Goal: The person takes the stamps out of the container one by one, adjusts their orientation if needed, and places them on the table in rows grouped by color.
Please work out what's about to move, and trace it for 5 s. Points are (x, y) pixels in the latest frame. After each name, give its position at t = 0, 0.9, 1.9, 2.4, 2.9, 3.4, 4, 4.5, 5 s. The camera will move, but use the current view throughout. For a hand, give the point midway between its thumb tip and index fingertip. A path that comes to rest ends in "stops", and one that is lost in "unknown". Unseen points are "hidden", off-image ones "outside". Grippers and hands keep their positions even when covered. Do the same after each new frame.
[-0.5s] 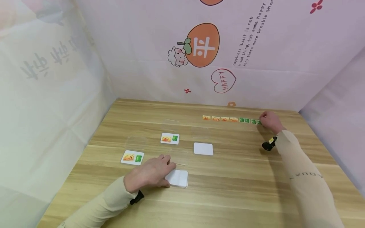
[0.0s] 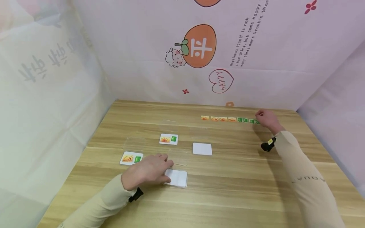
left hand: (174, 175) (177, 159) (173, 144) (172, 139) stops
right hand: (260, 116) (246, 112) (233, 118) (222, 123) (209, 130) (197, 132) (182, 134) (176, 135) (173, 137)

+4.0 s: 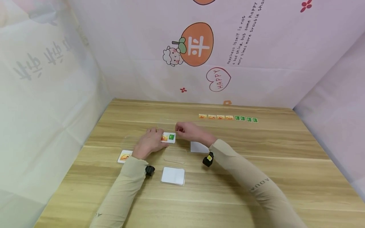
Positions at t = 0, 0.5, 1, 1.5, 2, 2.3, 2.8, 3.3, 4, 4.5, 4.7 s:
right hand: (180, 132) (174, 134) (171, 135) (170, 137) (170, 137) (170, 137) (170, 137) (170, 137) (172, 135) (173, 134) (176, 132)

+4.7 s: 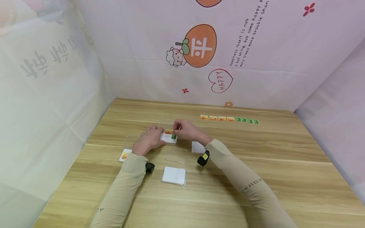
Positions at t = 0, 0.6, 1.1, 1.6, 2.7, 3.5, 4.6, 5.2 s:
orange stamp: (169, 132) (175, 129) (180, 128) (181, 125) (187, 118) (191, 116) (195, 116) (194, 116)
right hand: (177, 132) (183, 129) (188, 127) (189, 123) (193, 116) (198, 115) (202, 115) (202, 115)

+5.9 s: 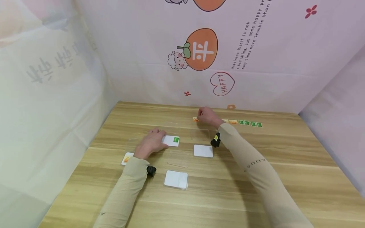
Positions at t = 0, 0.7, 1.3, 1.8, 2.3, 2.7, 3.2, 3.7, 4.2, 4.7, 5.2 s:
right hand: (202, 118) (196, 122) (194, 126) (191, 128) (189, 130) (187, 132) (184, 135) (182, 137) (181, 139) stops

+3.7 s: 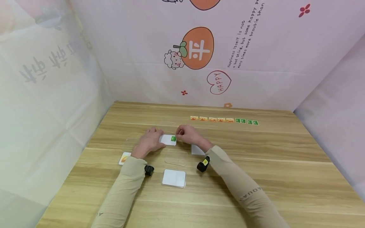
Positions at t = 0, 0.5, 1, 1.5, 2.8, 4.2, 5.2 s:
green stamp: (173, 138) (173, 138) (173, 138) (173, 138) (173, 140) (185, 134) (199, 133)
right hand: (179, 136) (178, 138) (177, 139) (177, 140) (177, 138) (190, 133) (203, 130)

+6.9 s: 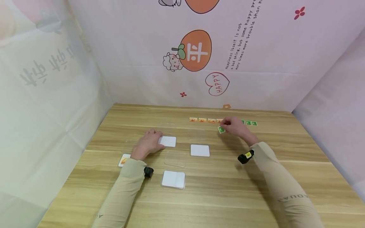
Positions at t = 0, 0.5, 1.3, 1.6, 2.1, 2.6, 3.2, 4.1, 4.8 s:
green stamp: (221, 130) (227, 129) (236, 128) (240, 128) (245, 127) (249, 125) (256, 124) (261, 125) (260, 124)
right hand: (225, 126) (230, 126) (239, 124) (242, 124) (248, 123) (252, 121) (259, 121) (265, 122) (265, 122)

